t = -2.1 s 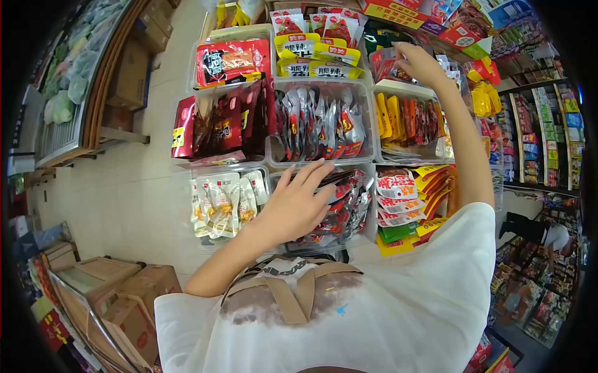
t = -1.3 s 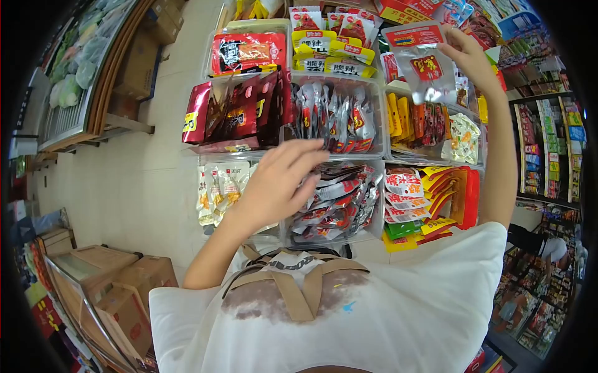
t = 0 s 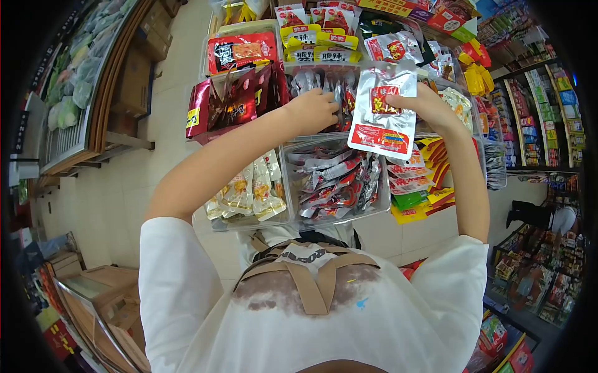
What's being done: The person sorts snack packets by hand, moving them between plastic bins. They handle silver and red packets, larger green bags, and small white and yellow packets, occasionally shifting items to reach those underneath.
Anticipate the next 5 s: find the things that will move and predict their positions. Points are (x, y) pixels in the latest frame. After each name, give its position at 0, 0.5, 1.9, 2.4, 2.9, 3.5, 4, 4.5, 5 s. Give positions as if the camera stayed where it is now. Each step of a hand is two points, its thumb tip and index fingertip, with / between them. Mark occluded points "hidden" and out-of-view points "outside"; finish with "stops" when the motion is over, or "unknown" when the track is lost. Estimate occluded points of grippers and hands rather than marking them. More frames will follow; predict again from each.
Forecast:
silver and red snack packet: (384, 110) (372, 116) (335, 114) (345, 104) (313, 105) (324, 118) (307, 99) (304, 101) (303, 91)
left hand: (320, 121)/(329, 118) (321, 124)/(322, 123) (286, 107)/(300, 103) (279, 107)/(292, 102) (284, 107)/(297, 103) (295, 105)/(296, 101) (284, 108)/(286, 105) (286, 111)/(292, 108) (285, 109)/(287, 106)
right hand: (388, 101)/(387, 92) (373, 107)/(368, 104) (324, 101)/(328, 108) (339, 90)/(339, 94) (305, 92)/(311, 100) (316, 102)/(318, 111) (298, 87)/(304, 92) (303, 95)/(312, 84) (302, 91)/(312, 85)

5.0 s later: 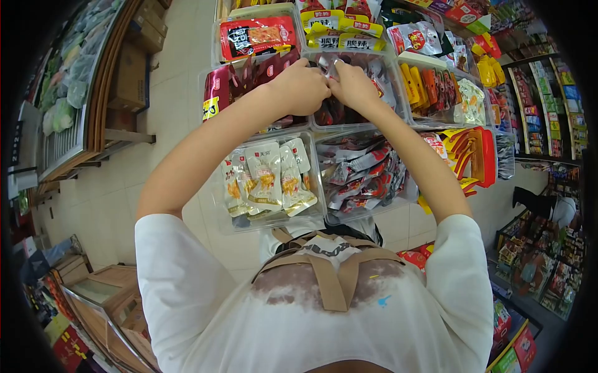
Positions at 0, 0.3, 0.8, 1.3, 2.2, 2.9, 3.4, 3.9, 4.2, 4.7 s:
silver and red snack packet: (415, 39) (415, 39) (415, 39) (415, 39) (452, 38) (408, 147) (403, 147) (415, 189) (416, 184) (418, 169)
left hand: (313, 97)/(315, 95) (316, 98)/(314, 94) (312, 99)/(316, 95) (343, 107)/(351, 88) (352, 104)/(360, 85) (384, 164)/(380, 162) (384, 167)/(378, 158) (396, 214)/(395, 206) (395, 209)/(391, 197) (393, 198)/(385, 177)
right hand: (329, 79)/(339, 73) (332, 86)/(343, 82) (337, 80)/(344, 85) (452, 45)/(449, 44) (476, 34)/(475, 33) (456, 175)/(459, 134) (431, 151)/(429, 128) (433, 182)/(428, 160) (432, 173)/(428, 155) (431, 160)/(426, 144)

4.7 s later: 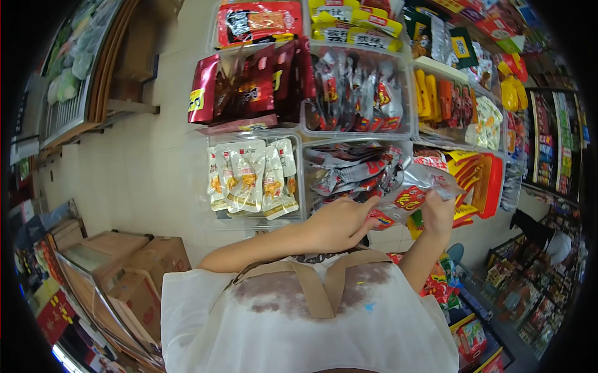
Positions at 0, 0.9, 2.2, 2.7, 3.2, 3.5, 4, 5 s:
silver and red snack packet: (411, 196) (401, 176) (381, 193) (391, 249) (424, 238) (425, 231) (463, 176) (432, 89)
left hand: (375, 224)/(373, 199) (349, 208)/(358, 193) (350, 221)/(357, 201) (357, 254)/(370, 243) (350, 190)/(354, 162) (350, 181)/(353, 152) (344, 187)/(346, 155) (381, 128)/(382, 112)
right hand: (427, 192)/(427, 170) (346, 105)/(353, 65) (403, 99)/(396, 72) (404, 262)/(397, 238) (438, 247)/(437, 237) (438, 239)/(437, 229) (473, 193)/(477, 178) (456, 89)/(457, 81)

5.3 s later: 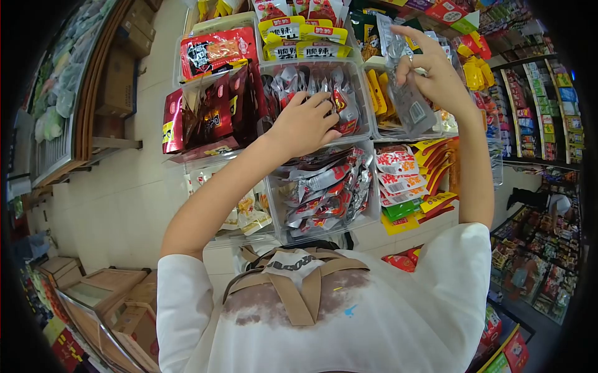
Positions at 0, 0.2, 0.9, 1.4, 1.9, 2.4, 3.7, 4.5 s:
silver and red snack packet: (407, 93) (398, 93) (377, 82) (357, 98) (372, 90) (357, 94) (353, 105) (341, 108)
left hand: (335, 133)/(334, 118) (336, 133)/(335, 115) (335, 129)/(334, 116) (337, 132)/(332, 123) (334, 129)/(334, 118) (331, 128)/(329, 121) (334, 105)/(330, 100) (328, 97)/(328, 82)
right hand: (419, 65)/(407, 63) (411, 78)/(396, 78) (392, 71)/(383, 69) (376, 77)/(381, 72) (382, 98)/(389, 98) (371, 94)/(369, 54) (364, 107)/(349, 84) (355, 114)/(342, 88)

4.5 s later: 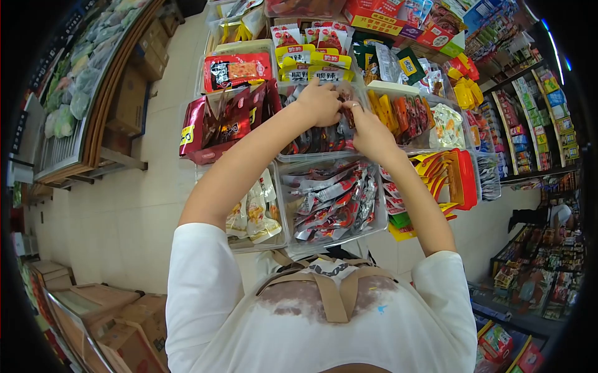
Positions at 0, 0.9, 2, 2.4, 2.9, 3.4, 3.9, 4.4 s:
silver and red snack packet: (348, 123) (342, 114) (339, 108) hidden hidden hidden hidden hidden
silver and red snack packet: (387, 62) (387, 62) (387, 62) (383, 58) (426, 64) (364, 100) (308, 105) (367, 144)
left hand: (335, 116)/(335, 103) (338, 123)/(333, 113) (336, 129)/(337, 114) (336, 165)/(341, 144) (307, 158)/(318, 141) (337, 135)/(336, 109) (314, 128)/(319, 126) (333, 143)/(337, 121)
right hand: (360, 128)/(348, 105) (347, 114)/(345, 89) (341, 111)/(345, 102) (373, 74)/(393, 68) (445, 64)/(444, 65) (395, 79)/(389, 76) (338, 156)/(327, 136) (387, 113)/(390, 109)

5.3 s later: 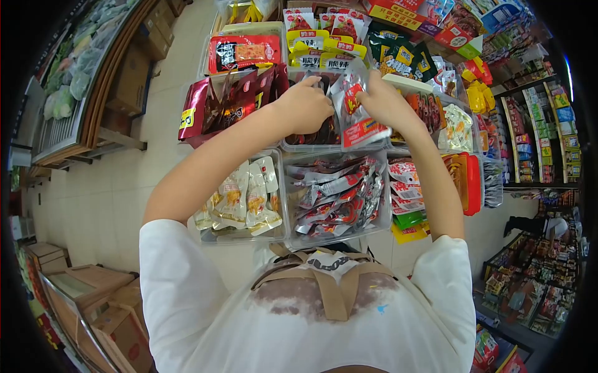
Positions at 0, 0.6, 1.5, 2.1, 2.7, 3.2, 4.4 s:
silver and red snack packet: (357, 104) (365, 100) (369, 100) (347, 114) (331, 123) (338, 124) (331, 108)
left hand: (313, 116)/(318, 115) (315, 117)/(326, 114) (321, 116)/(332, 111) (320, 116)/(325, 112) (323, 117)/(325, 110) (320, 125)/(328, 128) (313, 127)/(328, 129)
right hand: (360, 92)/(369, 80) (366, 88)/(376, 74) (369, 84)/(375, 70) (336, 87)/(341, 77) (333, 102)/(343, 84) (341, 100)/(345, 76) (335, 112)/(347, 85)

